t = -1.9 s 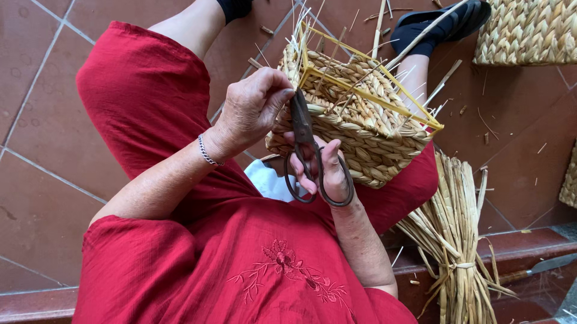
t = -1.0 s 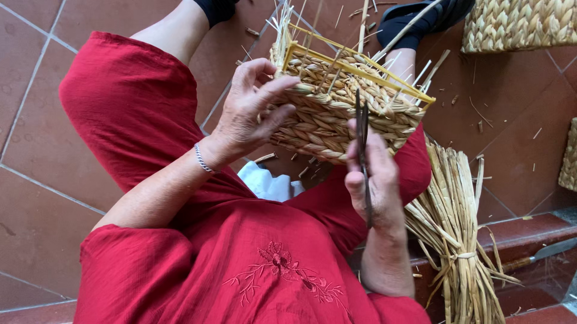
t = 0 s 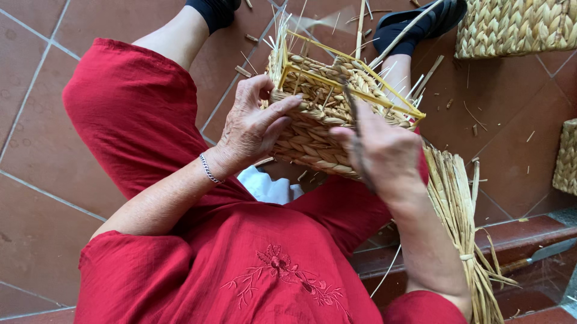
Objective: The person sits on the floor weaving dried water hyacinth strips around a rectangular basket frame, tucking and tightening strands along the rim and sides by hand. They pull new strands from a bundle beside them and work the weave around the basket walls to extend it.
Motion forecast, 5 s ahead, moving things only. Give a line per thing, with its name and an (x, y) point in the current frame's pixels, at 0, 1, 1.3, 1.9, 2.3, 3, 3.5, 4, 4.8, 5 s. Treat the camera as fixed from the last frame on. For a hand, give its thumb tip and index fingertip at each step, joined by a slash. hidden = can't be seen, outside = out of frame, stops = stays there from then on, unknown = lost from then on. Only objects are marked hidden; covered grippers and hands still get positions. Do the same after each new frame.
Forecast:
partly woven basket with yellow frame: (335, 110) (279, 105) (277, 110) (258, 110) (244, 108) (286, 84) (283, 86) (284, 75) (284, 79) (280, 79)
dark metal scissors: (354, 121) (363, 149) (349, 153) (304, 173) (349, 136) (398, 135) (417, 161) hidden hidden hidden
left hand: (283, 122)/(296, 99) (219, 96)/(198, 66) (228, 76)/(227, 65) (186, 80)/(181, 80) (165, 73)/(158, 69) (181, 38)/(209, 34) (208, 25)/(215, 16) (359, 68)/(360, 51) (320, 112)/(337, 103) (316, 118)/(335, 109)
right hand: (336, 131)/(363, 104) (334, 148)/(356, 131) (324, 152)/(345, 138) (287, 172)/(308, 151) (356, 99)/(359, 98) (378, 125)/(396, 112) (396, 153)/(410, 144) (348, 177)/(355, 172) (404, 124)/(401, 121) (370, 92)/(370, 93)

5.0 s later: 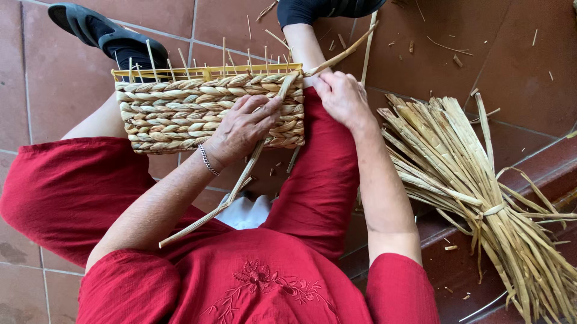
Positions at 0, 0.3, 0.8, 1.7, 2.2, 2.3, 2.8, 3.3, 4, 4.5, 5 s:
partly woven basket with yellow frame: (212, 108) (211, 109) (212, 109) (216, 110) (231, 113) (232, 113) (233, 118) (221, 120) (211, 114) stops
left hand: (267, 127)/(279, 111) (285, 85)/(285, 61) (293, 99)/(304, 78) (230, 85)/(215, 88) (193, 74)/(179, 72) (193, 78)/(180, 77) (190, 91)/(176, 92) (157, 104)/(152, 105) (146, 89)/(141, 93) (149, 90)/(139, 89) (147, 89)/(134, 90)
right hand: (312, 77)/(314, 78) (301, 67)/(304, 58) (298, 63)/(294, 51) (298, 64)/(302, 62) (308, 64)/(312, 59) (311, 65)/(314, 60) (311, 66)/(316, 62) (288, 70)/(298, 53) (422, 150)/(436, 145) (424, 141)/(428, 139) (440, 144)/(440, 135)

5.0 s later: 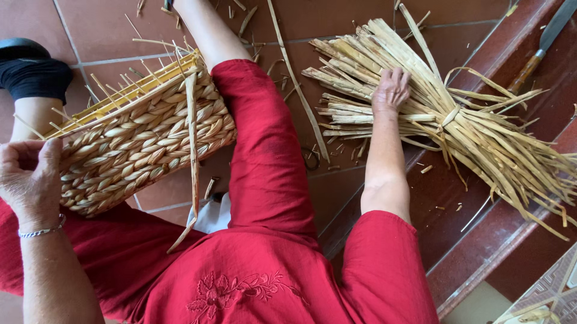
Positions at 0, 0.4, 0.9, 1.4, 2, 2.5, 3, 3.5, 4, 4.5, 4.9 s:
partly woven basket with yellow frame: (144, 131) (144, 132) (136, 139) (136, 139) (149, 135) (132, 143) (138, 142) (138, 142) (140, 141) (139, 141) (135, 144)
long dried water hyacinth strand: hidden (398, 99) (290, 120) (76, 199) (57, 216) (79, 211) (87, 204) (86, 209) (97, 218) (120, 248) (139, 236)
left hand: (57, 135)/(43, 141) (55, 140)/(40, 139) (222, 132)/(215, 108) unknown
right hand: (387, 74)/(383, 65) (340, 71)/(342, 72) (250, 110)/(248, 108) (258, 130)/(259, 124) (213, 57)/(212, 50) (223, 89)/(224, 85) (217, 71)/(221, 69) (209, 69)/(192, 67) (208, 75)/(200, 72) (199, 76)/(194, 72) (197, 94)/(195, 86)

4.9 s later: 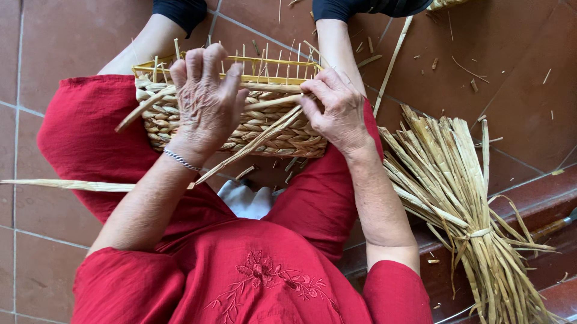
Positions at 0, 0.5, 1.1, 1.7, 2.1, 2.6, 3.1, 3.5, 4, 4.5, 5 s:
long dried water hyacinth strand: (185, 185) (147, 184) (149, 169) (172, 105) (171, 79) (158, 105) (156, 116) (155, 108) (160, 96) (167, 105) (169, 104)
left hand: (240, 92)/(239, 75) (247, 113)/(242, 106) (265, 135)/(267, 114) (283, 94)/(286, 82) (291, 96)/(290, 95) (250, 98)/(251, 81) (246, 109)/(235, 100) (238, 101)/(248, 79) (237, 83)/(237, 77) (257, 89)/(248, 75) (278, 114)/(272, 100)
right hand: (303, 97)/(306, 90) (309, 78)/(317, 82) (316, 99)/(309, 84) (315, 86)/(309, 79) (309, 83)/(304, 76) (297, 95)/(296, 88) (299, 78)/(309, 77) (297, 87)/(288, 76) (292, 88)/(288, 82) stops

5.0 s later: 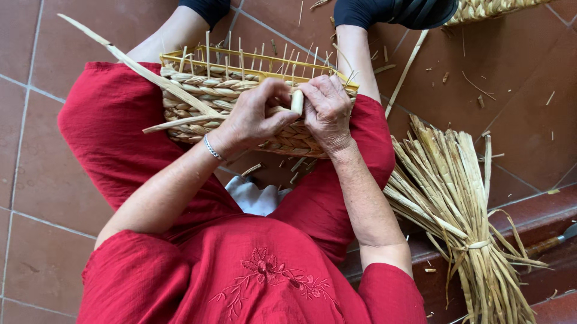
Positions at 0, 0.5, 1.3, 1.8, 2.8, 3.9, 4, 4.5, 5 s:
long dried water hyacinth strand: (185, 95) (184, 96) (176, 92) (175, 96) (177, 75) (168, 94) (168, 106) (167, 114) (164, 123)
left hand: (291, 114)/(286, 100) (299, 108)/(299, 91) (246, 99)/(228, 93) (191, 102)/(175, 103) (266, 88)/(266, 75) (302, 79)/(300, 78) (296, 95)/(293, 94) (255, 85)/(255, 64) (252, 102)/(244, 99)
right hand: (304, 90)/(302, 85) (306, 95)/(303, 87) (316, 94)/(321, 82) (319, 78)/(323, 79) (308, 94)/(305, 83) (313, 80)/(311, 77) (311, 81)/(309, 76) (300, 90)/(302, 88) (303, 77)/(308, 80)

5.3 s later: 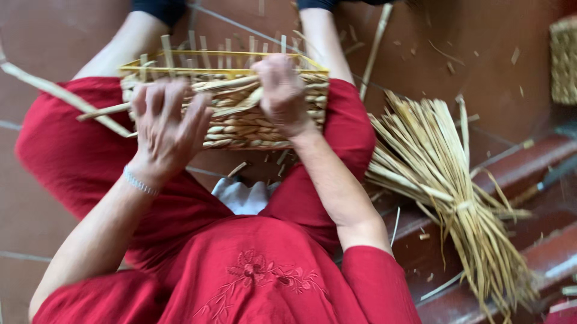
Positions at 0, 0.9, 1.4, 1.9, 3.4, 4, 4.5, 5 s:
partly woven basket with yellow frame: (225, 102) (235, 102) (236, 103) (236, 102) (237, 101) (237, 101) (239, 104) (242, 110)
long dried water hyacinth strand: (126, 133) (218, 15) (233, 6) (138, 69) (120, 105) (108, 110) (141, 106) (164, 94)
left hand: (206, 110)/(203, 99) (242, 85)/(239, 57) (262, 58)/(261, 53) (259, 107)/(258, 90) (234, 85)/(229, 77) (246, 101)/(255, 84) (232, 37)/(241, 31) (262, 96)/(278, 98)
right hand: (267, 72)/(255, 62) (278, 74)/(275, 69) (281, 71)/(278, 66) (265, 74)/(264, 73) (255, 93)/(254, 81) (264, 107)/(260, 99) (258, 111)/(263, 106) (259, 114)/(264, 107)

